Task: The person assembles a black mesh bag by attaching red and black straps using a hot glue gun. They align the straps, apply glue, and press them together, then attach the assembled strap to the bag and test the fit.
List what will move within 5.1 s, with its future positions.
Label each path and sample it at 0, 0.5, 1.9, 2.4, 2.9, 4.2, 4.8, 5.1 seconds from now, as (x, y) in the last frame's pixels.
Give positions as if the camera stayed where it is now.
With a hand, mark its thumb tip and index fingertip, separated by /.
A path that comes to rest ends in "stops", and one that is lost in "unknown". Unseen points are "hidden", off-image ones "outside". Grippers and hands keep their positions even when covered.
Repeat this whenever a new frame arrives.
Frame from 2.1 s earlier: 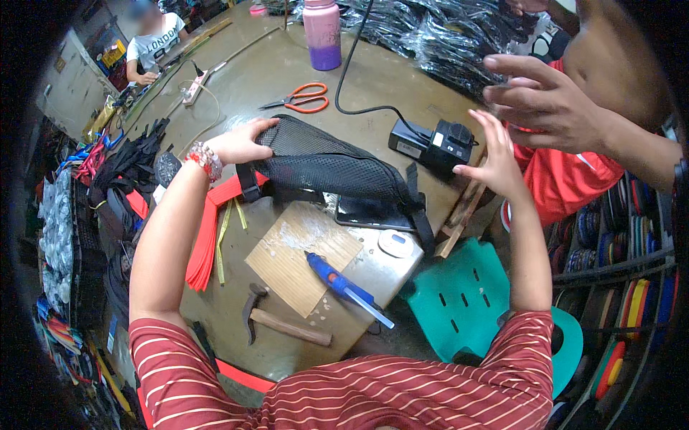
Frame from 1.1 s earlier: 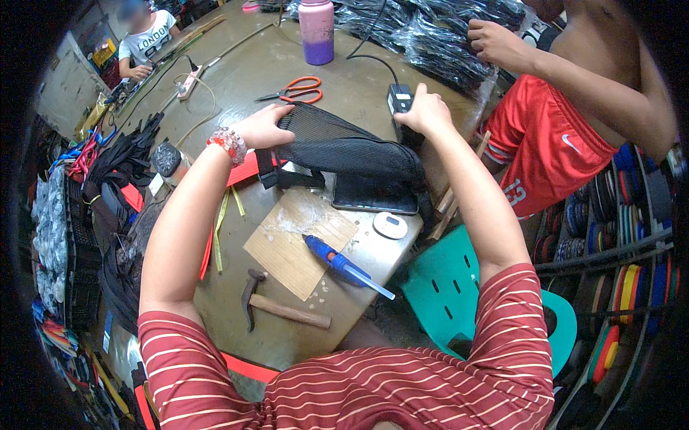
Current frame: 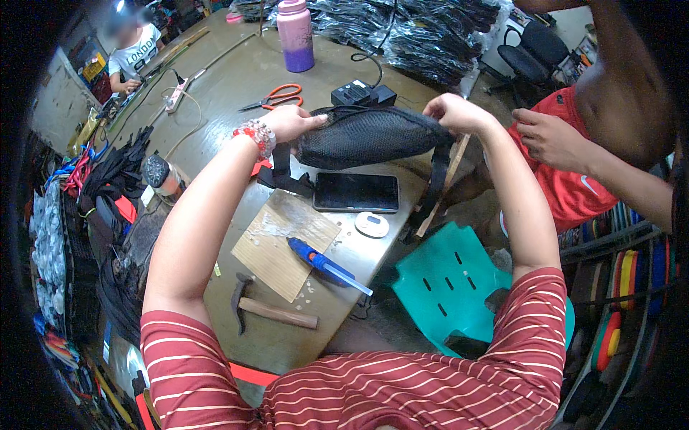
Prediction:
black mesh waist bag: (371, 137) (373, 135) (368, 129) (376, 138) (364, 162) (338, 142) (338, 129) (339, 129)
left hand: (323, 126)/(310, 132) (318, 137)/(317, 130) (305, 131)/(308, 131) (317, 135)/(314, 124) (318, 141)/(314, 132) (275, 123)/(275, 126) (280, 103)/(276, 104) (290, 115)/(290, 115)
right hand: (429, 134)/(425, 128) (416, 119)/(423, 124) (428, 124)/(426, 124) (442, 123)/(436, 118) (422, 160)/(430, 155) (398, 118)/(390, 102) (386, 90)/(381, 79) (388, 89)/(383, 80)

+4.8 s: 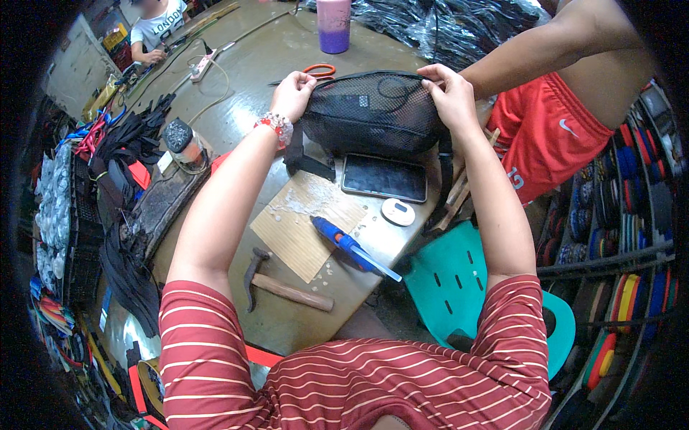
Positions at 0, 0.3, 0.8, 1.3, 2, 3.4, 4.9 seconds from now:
black mesh waist bag: (371, 113) (372, 113) (393, 114) (402, 113) (403, 108) (391, 122) (393, 115)
black electronic box with cable: (355, 110) (355, 110) (355, 110) (389, 114) (392, 111) hidden hidden
left hand: (314, 81)/(309, 81) (323, 94)/(323, 94) (353, 104)/(366, 100) (385, 108)/(387, 107) (394, 98)/(392, 102) (337, 108)/(332, 108) (325, 102)/(329, 98)
right hand: (425, 80)/(421, 70) (427, 80)/(422, 70) (442, 78)/(437, 69) (450, 89)/(442, 77) (453, 88)/(445, 75) (362, 95)/(371, 85) (449, 117)/(450, 113)

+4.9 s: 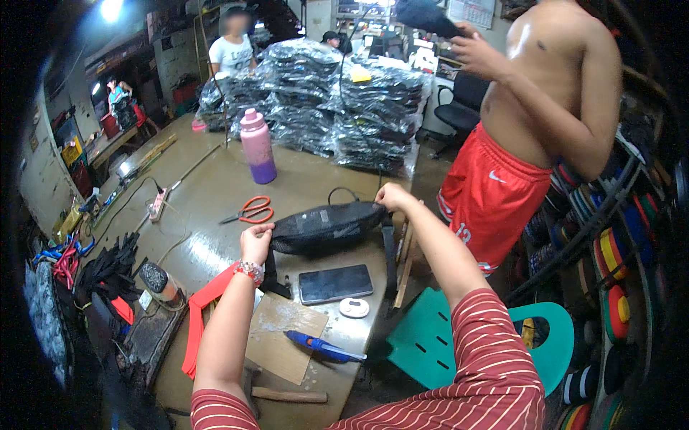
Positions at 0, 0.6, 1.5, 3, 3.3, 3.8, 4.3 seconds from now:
left hand: (269, 231)/(271, 227) (270, 234)/(274, 228) (269, 235)/(272, 228) (344, 413)/(352, 410) (341, 408)/(348, 406) (339, 402)/(345, 399) (341, 403)/(341, 396)
right hand: (376, 210)/(375, 206) (358, 195)/(370, 199) (369, 203)/(366, 199) unknown

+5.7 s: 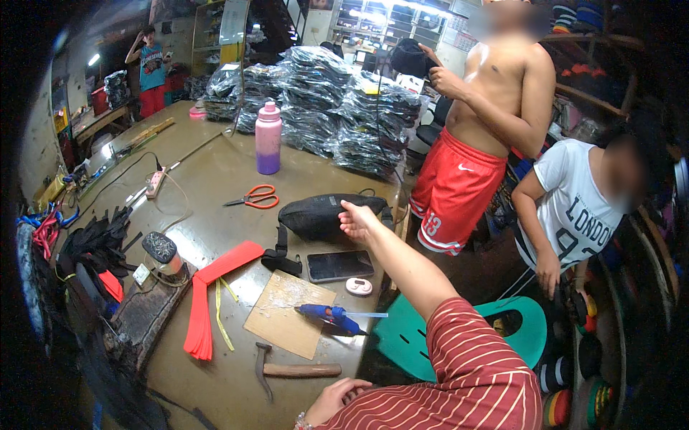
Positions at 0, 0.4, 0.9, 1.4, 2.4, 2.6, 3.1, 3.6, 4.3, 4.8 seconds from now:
black mesh waist bag: (328, 216) (326, 219) (323, 215) (324, 215) (327, 214) (328, 214) (331, 214) (336, 215) (369, 204) (373, 210)
left hand: (364, 398)/(368, 383) (369, 393)/(371, 383) (370, 393)/(371, 384) (369, 392)/(371, 383) (365, 397)/(371, 384) (360, 389)/(363, 381) (280, 253)/(266, 247) (297, 233)/(301, 235) (427, 205)/(421, 203) (448, 219)/(447, 209)
right hand: (341, 200)/(341, 216) (342, 206)/(341, 204) (347, 212)/(344, 202) (342, 210)/(341, 204) (342, 215)/(344, 202) (342, 213)/(343, 201) (384, 241)/(393, 239) (428, 184)/(426, 182) (426, 160)/(420, 153) (418, 159)/(418, 152)

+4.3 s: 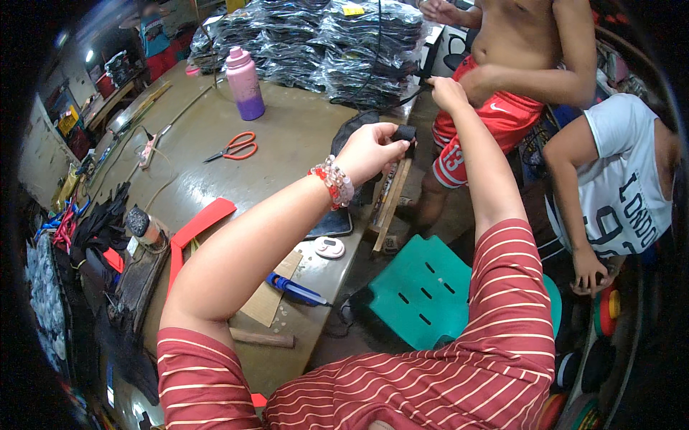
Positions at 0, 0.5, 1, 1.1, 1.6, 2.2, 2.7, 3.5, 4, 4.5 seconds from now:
black mesh waist bag: (353, 145) (360, 151) (373, 157) (378, 149) (516, 95) stops
left hand: (411, 150)/(408, 147) (445, 171)/(448, 155) (454, 159)/(461, 141) (458, 158)/(467, 145) (526, 204)/(539, 182) outside unknown
right hand: (434, 89)/(427, 81) (427, 88)/(428, 80) (422, 86)/(422, 76) (445, 101)/(439, 93) (503, 166)/(511, 155) (519, 151)/(512, 145) (502, 213)/(496, 204) (279, 403)/(268, 403) (284, 385)/(268, 379) (284, 385)/(268, 367)

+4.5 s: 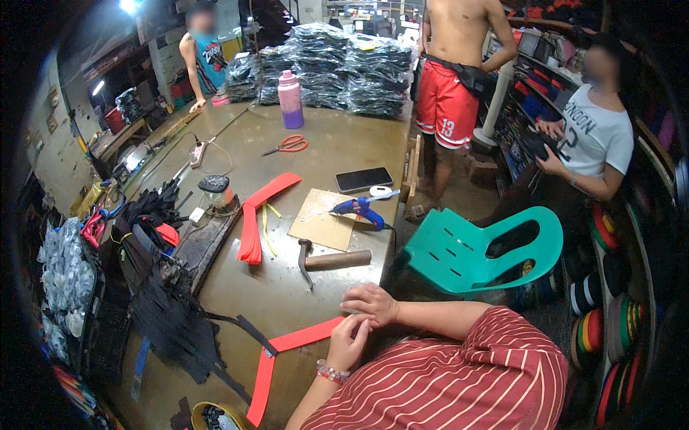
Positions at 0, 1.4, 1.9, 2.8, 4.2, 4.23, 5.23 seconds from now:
small white oval device: (380, 191) (380, 191) (380, 191) (376, 201) (378, 135) stops
left hand: (367, 322)/(372, 318) (368, 316)/(371, 314) (356, 314)/(362, 312) (362, 334)/(366, 332) (481, 166)/(494, 157) (489, 180)/(506, 168) (361, 375)/(369, 367)
right hand: (357, 324)/(341, 305) (358, 316)/(349, 299) (392, 264)/(388, 255) (376, 211)/(372, 198) (391, 145)/(395, 132) (397, 151)/(402, 139) (331, 266)/(318, 253)

